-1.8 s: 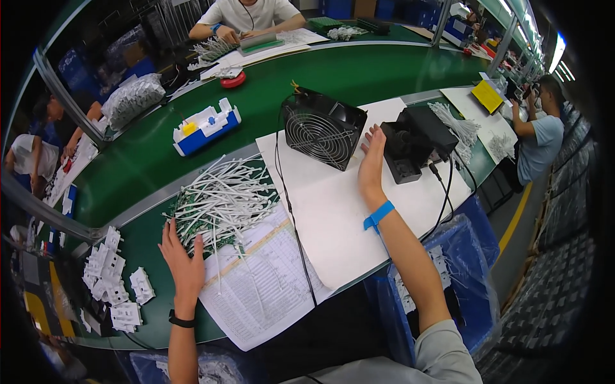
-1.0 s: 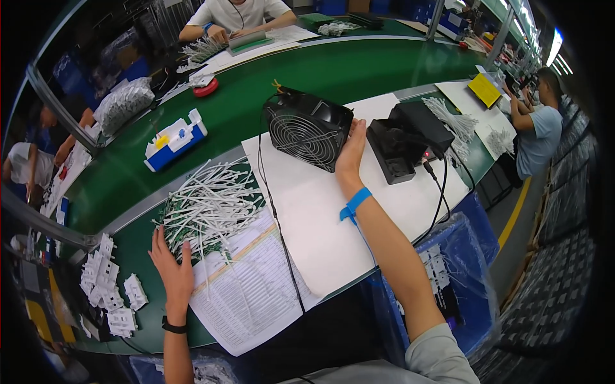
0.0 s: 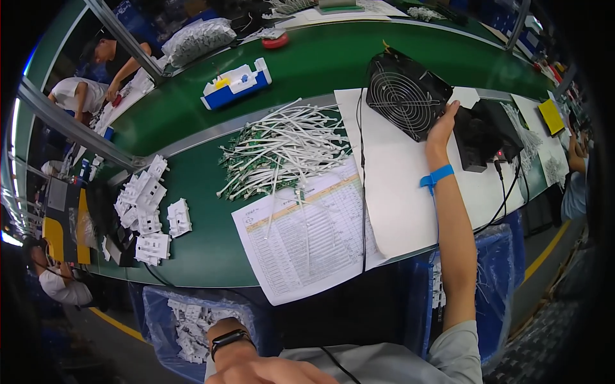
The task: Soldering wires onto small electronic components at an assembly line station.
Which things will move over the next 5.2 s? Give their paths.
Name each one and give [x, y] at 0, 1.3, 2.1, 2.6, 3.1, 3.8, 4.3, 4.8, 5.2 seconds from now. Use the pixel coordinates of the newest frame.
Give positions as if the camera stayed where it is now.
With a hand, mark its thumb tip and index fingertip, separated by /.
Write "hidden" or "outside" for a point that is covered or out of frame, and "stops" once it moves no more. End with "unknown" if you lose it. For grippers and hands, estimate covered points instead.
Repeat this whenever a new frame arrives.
white plastic socket housing: [179, 218] [179, 218] [191, 205] [199, 206] [196, 196] [241, 187] [258, 206] [286, 227] [316, 189]
small green circuit board with white wire: hidden hidden hidden [302, 190] [306, 190] [270, 192] [287, 200] [305, 210] [336, 184]
left hand: outside outside [200, 204]/[186, 189] [206, 190]/[191, 186] [189, 181]/[182, 195] [246, 194]/[224, 205] [261, 214]/[236, 220] [288, 243]/[279, 203] [318, 183]/[316, 172]
right hand: [458, 102]/[431, 99] [459, 102]/[439, 102] [301, 196]/[313, 194] [307, 192]/[316, 189] [314, 197]/[321, 193] [277, 190]/[286, 186] [291, 205]/[301, 201] [306, 221]/[312, 207] [346, 194]/[349, 177]

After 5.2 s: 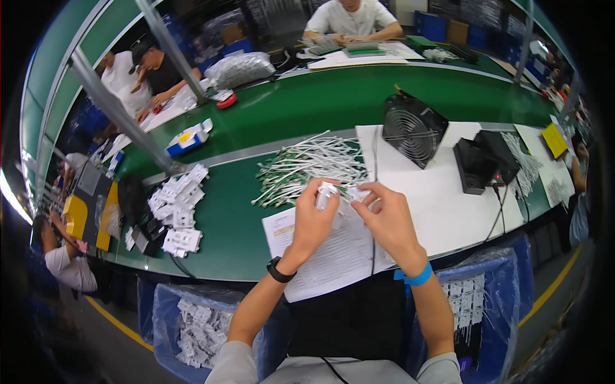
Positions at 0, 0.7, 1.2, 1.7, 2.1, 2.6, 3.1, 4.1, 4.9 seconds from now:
white plastic socket housing: [332, 197] [405, 209] [423, 199] [425, 194] [424, 194] [421, 193] [416, 192] [412, 186] [411, 183]
small green circuit board with white wire: [348, 195] [407, 201] [424, 191] [425, 189] [423, 188] [421, 189] [419, 193] [415, 191] [414, 189]
black soldering iron: hidden [489, 170] [489, 160] [491, 162] [489, 162] [499, 180] [475, 187] [459, 187] [458, 191]
left hand: [333, 194]/[333, 185] [408, 204]/[407, 191] [425, 196]/[418, 184] [422, 191]/[420, 179] [422, 190]/[420, 179] [414, 189]/[414, 175] [405, 209]/[418, 188] [398, 205]/[412, 186] unknown
right hand: [355, 202]/[358, 190] [476, 166]/[481, 168] [480, 153]/[479, 156] [479, 152]/[482, 155] [479, 155]/[481, 157] [497, 171]/[499, 172] [474, 176]/[475, 185] [456, 177]/[457, 185] [456, 182]/[457, 188]

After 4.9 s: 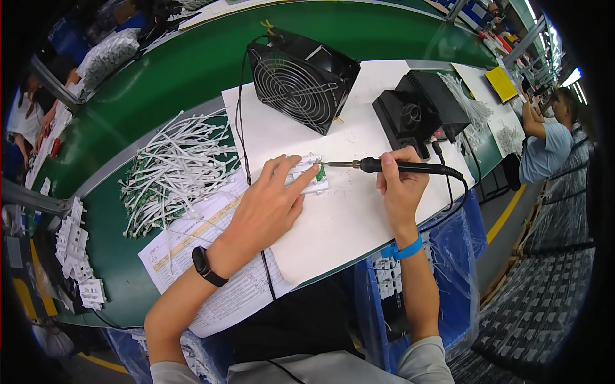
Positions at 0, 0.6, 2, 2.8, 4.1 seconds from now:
small green circuit board with white wire: [318, 169] [317, 166] [317, 146] stops
black soldering iron: [386, 166] [389, 170] [398, 151] [375, 165] [370, 162]
right hand: [383, 153]/[385, 162] [387, 156]/[390, 164] [389, 145]/[394, 144] [363, 150]/[372, 159] [365, 147]/[374, 162]

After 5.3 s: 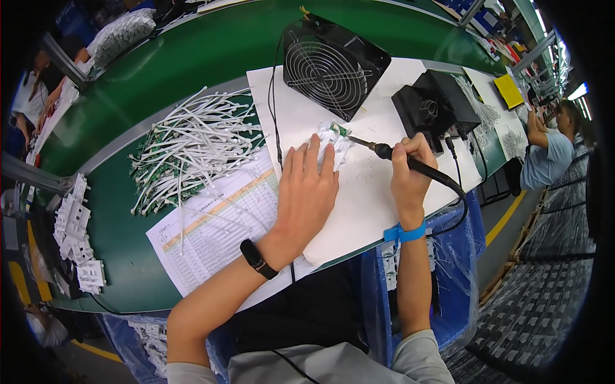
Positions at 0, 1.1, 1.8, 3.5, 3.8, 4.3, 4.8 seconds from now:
white plastic socket housing: [332, 144] [349, 148] [335, 148] hidden hidden hidden hidden
black soldering iron: [399, 157] [464, 134] [448, 113] stops
white plastic socket housing: hidden hidden hidden [81, 208] [72, 212] [94, 190] [75, 208]
small green circuit board with white wire: hidden hidden hidden hidden [159, 157] [144, 154] [127, 176]
left hand: [330, 173]/[328, 146] [332, 171]/[329, 145] [333, 172]/[329, 145] [91, 220]/[71, 200] [80, 215]/[60, 200] [82, 187]/[83, 168] [68, 189]/[83, 176]
right hand: [393, 143]/[402, 156] [456, 117]/[456, 127] [435, 106]/[439, 106] [174, 193]/[164, 187] [173, 170]/[165, 167] [145, 158]/[147, 154] [124, 175]/[126, 169]

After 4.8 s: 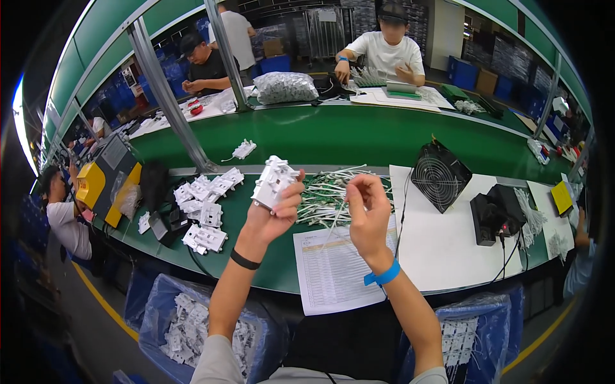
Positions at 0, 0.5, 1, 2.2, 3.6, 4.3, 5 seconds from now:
black soldering iron: [502, 216] [502, 216] [502, 216] [502, 216] [502, 223] [514, 243] [506, 239]
white plastic socket housing: [275, 184] [300, 214] [307, 230] [413, 203] [434, 241] [440, 243] [430, 233]
small green circuit board with white wire: [350, 187] [328, 202] [329, 211] [418, 207] [438, 237] [443, 241] [435, 232]
left hand: [274, 171]/[300, 171] [304, 195]/[321, 213] [314, 206]/[330, 240] [415, 200]/[410, 198] [432, 237]/[435, 227] [440, 257]/[442, 228] [426, 244]/[435, 231]
right hand: [349, 186]/[350, 184] [335, 200]/[334, 201] [332, 214]/[331, 212] [407, 228]/[407, 220] [497, 213]/[495, 216] [517, 239]/[514, 240] [507, 234]/[505, 234]

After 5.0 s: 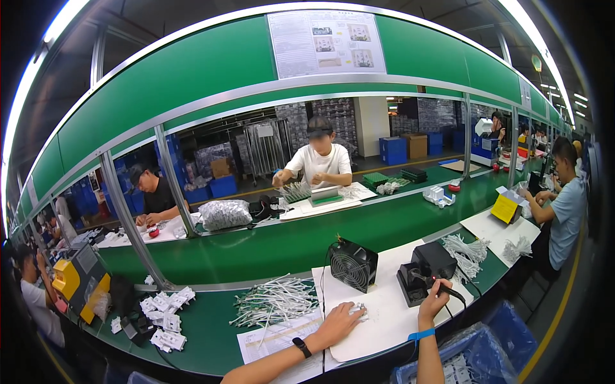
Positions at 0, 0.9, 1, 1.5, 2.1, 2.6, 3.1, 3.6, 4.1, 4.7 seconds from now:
black soldering iron: [438, 286] [440, 285] [441, 285] [441, 286] [433, 282] [406, 294] [397, 296] [395, 295] [402, 297] [392, 299]
left hand: [357, 322]/[363, 308] [357, 320]/[362, 308] [356, 321]/[361, 309] [355, 322]/[359, 310] [351, 322]/[355, 313] [352, 324]/[356, 315] [352, 324]/[356, 314] [351, 324]/[355, 312] [349, 322]/[358, 308] [339, 318]/[353, 306]
right hand: [438, 281]/[436, 282] [435, 280]/[439, 277] [436, 281]/[439, 277] [438, 282]/[440, 278] [432, 284]/[435, 280] [408, 287]/[408, 292] [395, 291]/[397, 294] [393, 290]/[395, 293] [402, 290]/[404, 295] [390, 296]/[392, 299]

